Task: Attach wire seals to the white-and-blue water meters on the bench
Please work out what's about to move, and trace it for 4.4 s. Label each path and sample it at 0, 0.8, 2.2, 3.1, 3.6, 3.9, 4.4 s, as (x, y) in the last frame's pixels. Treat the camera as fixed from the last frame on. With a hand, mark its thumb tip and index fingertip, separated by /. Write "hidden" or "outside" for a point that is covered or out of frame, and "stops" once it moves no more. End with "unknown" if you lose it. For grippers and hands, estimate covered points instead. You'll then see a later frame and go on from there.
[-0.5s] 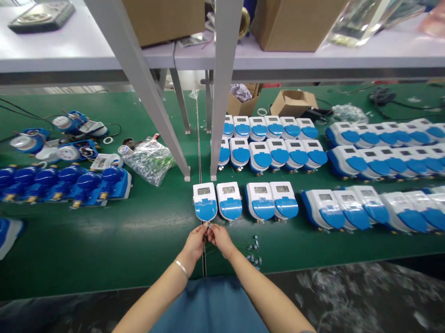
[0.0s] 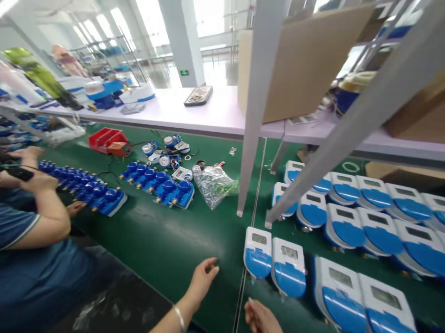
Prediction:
white-and-blue water meter: (182, 193) (185, 205) (197, 241) (210, 230) stops
white-and-blue water meter: (169, 190) (171, 199) hidden (194, 225) stops
white-and-blue water meter: (158, 183) (158, 183) (158, 183) (158, 183) (162, 198) (168, 238) (165, 230)
white-and-blue water meter: (148, 179) (148, 179) (148, 179) (150, 177) (154, 195) (152, 230) (151, 222)
left hand: (218, 265)/(216, 258) (173, 199)/(171, 189) unknown
right hand: (247, 291)/(244, 307) (183, 207)/(194, 197) (200, 237)/(217, 230) (161, 188)/(168, 181) (160, 196)/(169, 187) (181, 221)/(184, 226) (178, 213)/(181, 215)

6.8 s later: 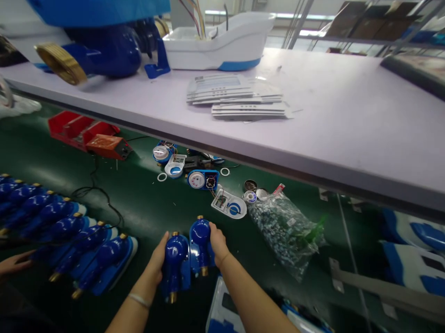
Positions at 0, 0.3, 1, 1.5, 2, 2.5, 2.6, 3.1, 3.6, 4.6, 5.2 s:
white-and-blue water meter: hidden hidden (196, 253) (180, 296) (191, 297) (181, 309) stops
white-and-blue water meter: (176, 264) (173, 271) (166, 249) (145, 291) (156, 301) (155, 318) stops
left hand: (170, 231)/(178, 243) (171, 235)/(176, 239) (152, 223)/(158, 229) (143, 282)/(147, 258) (148, 306)/(157, 268) unknown

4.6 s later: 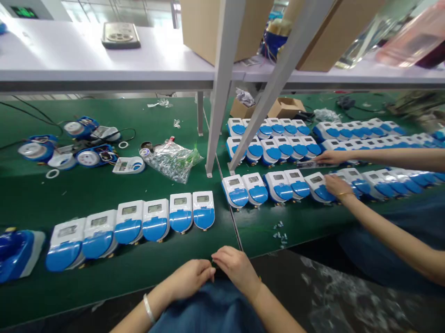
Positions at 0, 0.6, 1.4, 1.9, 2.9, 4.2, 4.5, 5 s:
thin green seal wire: (213, 265) (203, 238) (204, 236) (204, 233) (203, 241) stops
left hand: (215, 267)/(213, 283) (202, 237)/(204, 233) (204, 233)/(204, 232) (206, 230)/(204, 234) (200, 248)/(196, 239) stops
right hand: (218, 257)/(211, 256) (211, 232)/(210, 234) (209, 233)/(207, 235) (205, 230)/(207, 232) (209, 237)/(212, 238) stops

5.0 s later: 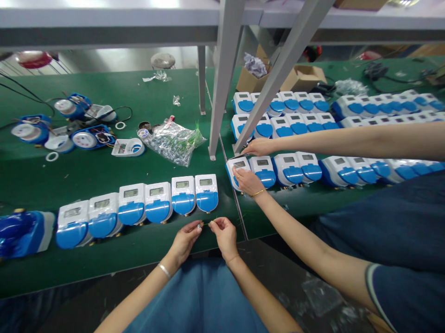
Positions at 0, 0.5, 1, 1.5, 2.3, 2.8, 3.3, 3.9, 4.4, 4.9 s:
thin green seal wire: (206, 223) (205, 223) (206, 224) (209, 224) (211, 221) (210, 220) (212, 220) (209, 216) stops
small clear-and-blue seal: (200, 228) (203, 225) (204, 230) (208, 228) (211, 225) (211, 225) (213, 225) (210, 219) stops
left hand: (201, 229)/(200, 221) (203, 229)/(202, 222) (202, 230)/(204, 231) (206, 228)/(205, 228) (210, 224)/(208, 226) (211, 223)/(209, 226) (213, 223)/(211, 225) (210, 220)/(208, 223) (209, 217)/(208, 220) (209, 215)/(209, 219)
right hand: (212, 222)/(214, 222) (207, 224)/(209, 224) (206, 229)/(208, 229) (212, 230)/(212, 231) (214, 226)/(214, 232) (211, 227)/(213, 232) (214, 225)/(213, 233) (212, 222)/(213, 225) (210, 216)/(208, 221) (211, 217)/(208, 223)

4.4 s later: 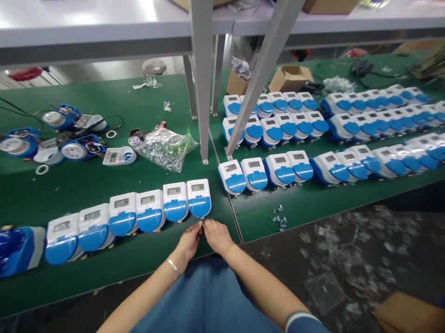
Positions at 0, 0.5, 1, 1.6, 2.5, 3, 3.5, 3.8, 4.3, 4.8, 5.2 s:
thin green seal wire: hidden (258, 214) (258, 214) (262, 214) (205, 241) (183, 250) (173, 236) (171, 234) (171, 238) (170, 240) (170, 234)
left hand: (202, 222)/(202, 226) (202, 220)/(202, 224) (204, 219)/(204, 222) (198, 230)/(198, 228) (197, 250)/(202, 259) (183, 252)/(187, 265) (177, 229)/(178, 224) (177, 227)/(178, 223) stops
right hand: (204, 221)/(202, 227) (205, 222)/(202, 229) (208, 218)/(204, 228) (271, 217)/(269, 220) (220, 223)/(215, 221) (200, 238)/(195, 234) (183, 224)/(182, 225) (183, 227)/(179, 228) (182, 232)/(178, 233) (180, 237)/(177, 240) (181, 227)/(178, 229)

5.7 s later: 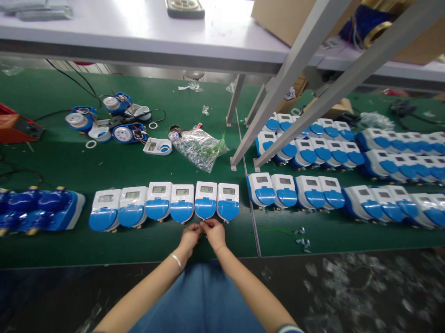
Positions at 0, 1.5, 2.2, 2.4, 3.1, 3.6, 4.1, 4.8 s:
left hand: (206, 226)/(203, 229) (197, 232)/(200, 231) (198, 232)/(201, 231) (201, 231)/(202, 232) (203, 233)/(202, 235) (203, 231)/(202, 234) stops
right hand: (203, 222)/(204, 223) (208, 225)/(211, 225) (207, 226)/(209, 225) (205, 229)/(208, 225) (205, 228)/(203, 231) (208, 237)/(207, 242) (208, 234)/(209, 242) (207, 233)/(207, 237)

